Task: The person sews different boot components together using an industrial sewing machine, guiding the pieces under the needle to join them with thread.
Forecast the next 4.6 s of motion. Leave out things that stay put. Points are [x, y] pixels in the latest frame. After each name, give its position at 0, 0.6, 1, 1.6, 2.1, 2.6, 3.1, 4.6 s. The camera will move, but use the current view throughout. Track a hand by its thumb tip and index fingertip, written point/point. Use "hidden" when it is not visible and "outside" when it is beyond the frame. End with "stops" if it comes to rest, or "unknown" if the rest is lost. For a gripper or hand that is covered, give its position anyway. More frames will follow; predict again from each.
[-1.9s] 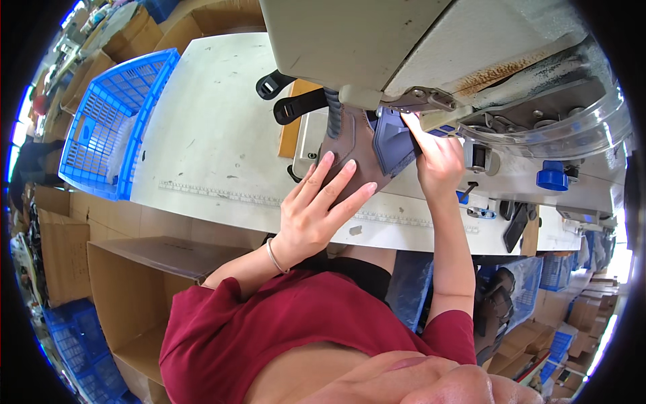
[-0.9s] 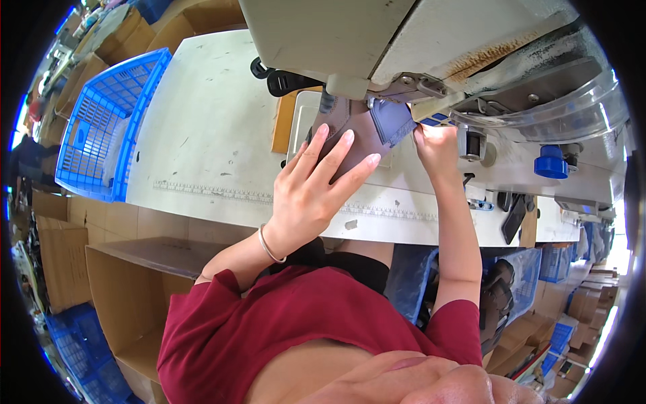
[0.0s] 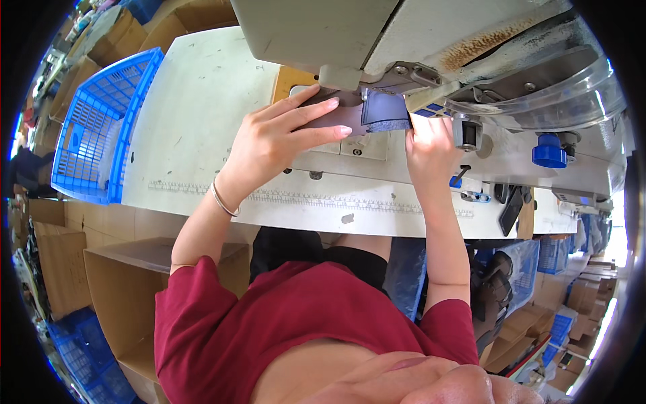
brown and black boot upper with straps: [343, 109] [339, 105] [337, 102] [335, 101] [257, 95] [266, 113] [267, 121] [276, 133]
left hand: [311, 135]/[339, 128] [303, 117]/[343, 112] [307, 107]/[344, 101] [303, 108]/[337, 102] [293, 211]/[297, 186] [237, 146]/[270, 120] [251, 156]/[272, 138] [270, 171]/[290, 154]
right hand: [409, 129]/[416, 119] [412, 120]/[415, 108] [410, 117]/[417, 109] [383, 156]/[378, 135] [308, 113]/[299, 121] [345, 130]/[324, 133] [345, 142]/[326, 147] [362, 206]/[356, 221]

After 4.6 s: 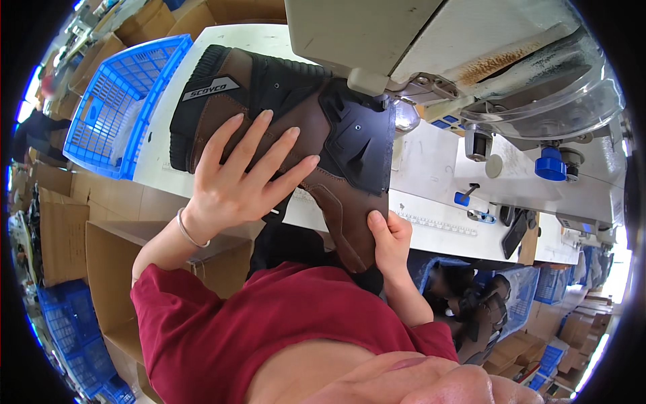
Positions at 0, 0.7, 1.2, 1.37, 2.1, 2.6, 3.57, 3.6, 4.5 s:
brown and black boot upper with straps: [298, 131] [310, 111] [327, 112] [331, 110] [282, 160] [268, 226] [283, 144] [284, 143] [291, 153]
left hand: [288, 166]/[309, 152] [280, 121]/[309, 109] [292, 90]/[303, 70] [296, 86]/[294, 67] [224, 168]/[233, 135] [296, 146]/[281, 167] [272, 177]/[293, 162] [273, 177]/[294, 162] [282, 194]/[303, 177]
right hand: [372, 211]/[364, 226] [372, 177]/[359, 187] [380, 133]/[366, 148] [391, 147]/[373, 152] [314, 201]/[315, 179] [278, 213]/[297, 205] [357, 142]/[345, 144] [359, 143]/[347, 145] [367, 156]/[353, 161]

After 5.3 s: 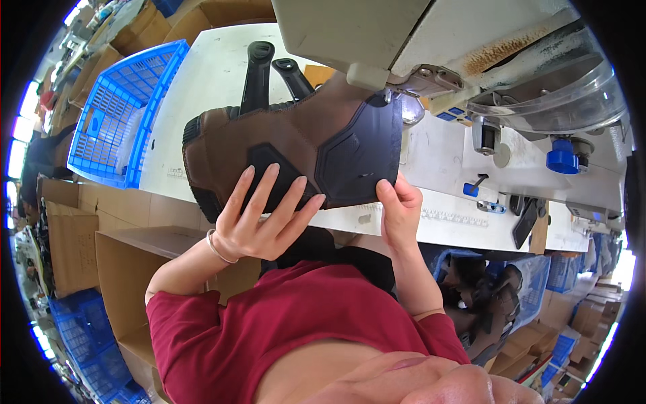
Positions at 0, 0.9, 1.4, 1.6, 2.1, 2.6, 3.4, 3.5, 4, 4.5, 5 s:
brown and black boot upper with straps: [301, 149] [309, 102] [303, 83] [313, 80] [295, 87] hidden hidden hidden hidden hidden hidden
brown and black boot upper with straps: [500, 310] [500, 310] [500, 310] [500, 310] [500, 310] [472, 340] [463, 295] [430, 272] [325, 242] [335, 239] [335, 203]
left hand: [301, 204]/[315, 191] [297, 140]/[313, 126] [303, 111]/[319, 89] [300, 104]/[316, 78] [258, 88]/[285, 54] [177, 142]/[175, 117] [455, 280]/[488, 237] [438, 247]/[453, 203] [372, 195]/[360, 184] [377, 182]/[355, 181] [370, 92]/[359, 91]
right hand: [377, 182]/[367, 174] [372, 148]/[367, 135] [369, 187]/[368, 173] [372, 201]/[367, 193] [411, 237]/[409, 228] [500, 321]/[503, 325] [515, 250]/[518, 254] [499, 221]/[500, 225] [450, 174]/[428, 178] [409, 199]/[415, 196] [427, 108]/[427, 92]

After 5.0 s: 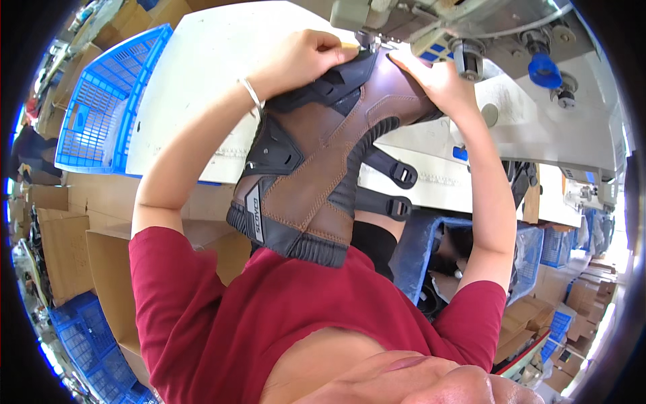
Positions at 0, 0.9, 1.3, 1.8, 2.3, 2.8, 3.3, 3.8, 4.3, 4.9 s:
brown and black boot upper with straps: [323, 157] [356, 128] [332, 136] [334, 140] [336, 144] [342, 145] [304, 99] [290, 127] [321, 61] outside
left hand: [354, 53]/[343, 54] [350, 68]/[322, 69] [360, 59]/[356, 54] [360, 62]/[358, 56] [360, 61]/[358, 58] [360, 60]/[360, 51] [352, 68]/[355, 82] [358, 75]/[361, 66] [353, 70]/[359, 61] [353, 68]/[350, 55]
right hand: [412, 72]/[411, 57] [404, 93]/[401, 71] [401, 85]/[399, 78] [405, 82]/[405, 73] [412, 76]/[413, 65] [421, 75]/[424, 63] [363, 250]/[393, 186] [362, 221]/[386, 187] [367, 235]/[377, 184] [350, 229]/[359, 187]

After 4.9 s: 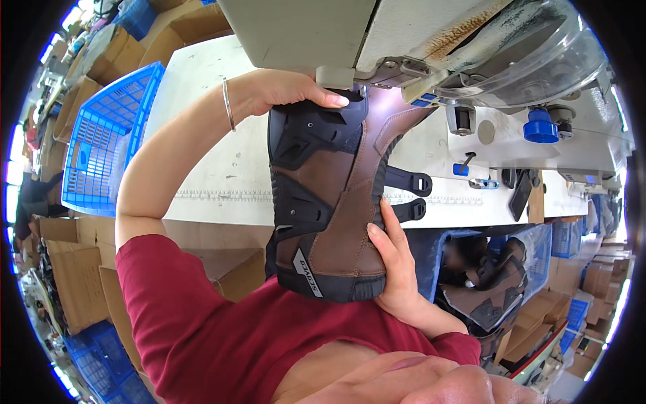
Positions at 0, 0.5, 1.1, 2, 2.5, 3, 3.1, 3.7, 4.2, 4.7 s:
brown and black boot upper with straps: [331, 192] [330, 189] [339, 184] [376, 184] [382, 178] [383, 173] [383, 171] [393, 162] [395, 148] [396, 130]
left hand: [345, 107]/[341, 90] [340, 98]/[340, 78] [338, 93]/[339, 75] [340, 98]/[345, 80] [340, 96]/[347, 83] [339, 87]/[345, 75] [339, 87]/[345, 75] [340, 83]/[342, 72] [334, 76]/[337, 69] [328, 88]/[338, 90]
right hand: [357, 263]/[362, 228] [347, 255]/[359, 215] [367, 237]/[379, 196] [415, 207]/[420, 174] [432, 193]/[434, 160] [436, 180]/[438, 149] [436, 179]/[439, 149] [446, 161]/[450, 129] [479, 153]/[488, 122] [469, 174]/[478, 149]

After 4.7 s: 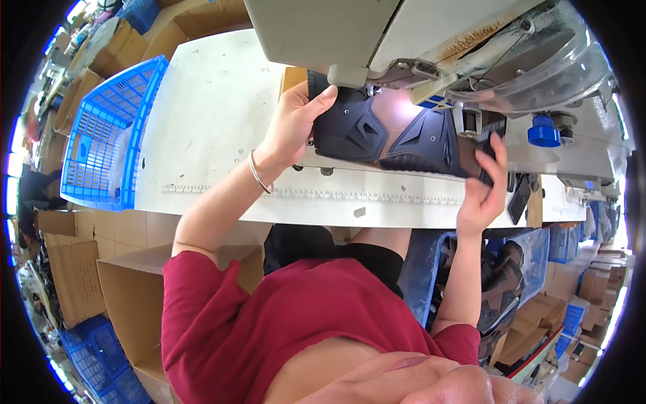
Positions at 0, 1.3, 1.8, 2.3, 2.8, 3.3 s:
brown and black boot upper with straps: [399, 131] [400, 125] [403, 122] [387, 120] [357, 123] [355, 125]
left hand: [333, 88]/[342, 90] [332, 97]/[339, 91] [333, 95]/[340, 91] [333, 144]/[334, 159] [301, 105]/[332, 94] [311, 91]/[334, 86]
right hand: [470, 176]/[480, 152] [489, 136]/[489, 115] [492, 128]/[495, 111] [482, 84]/[483, 79] [418, 143]/[408, 150] [353, 142]/[350, 170]

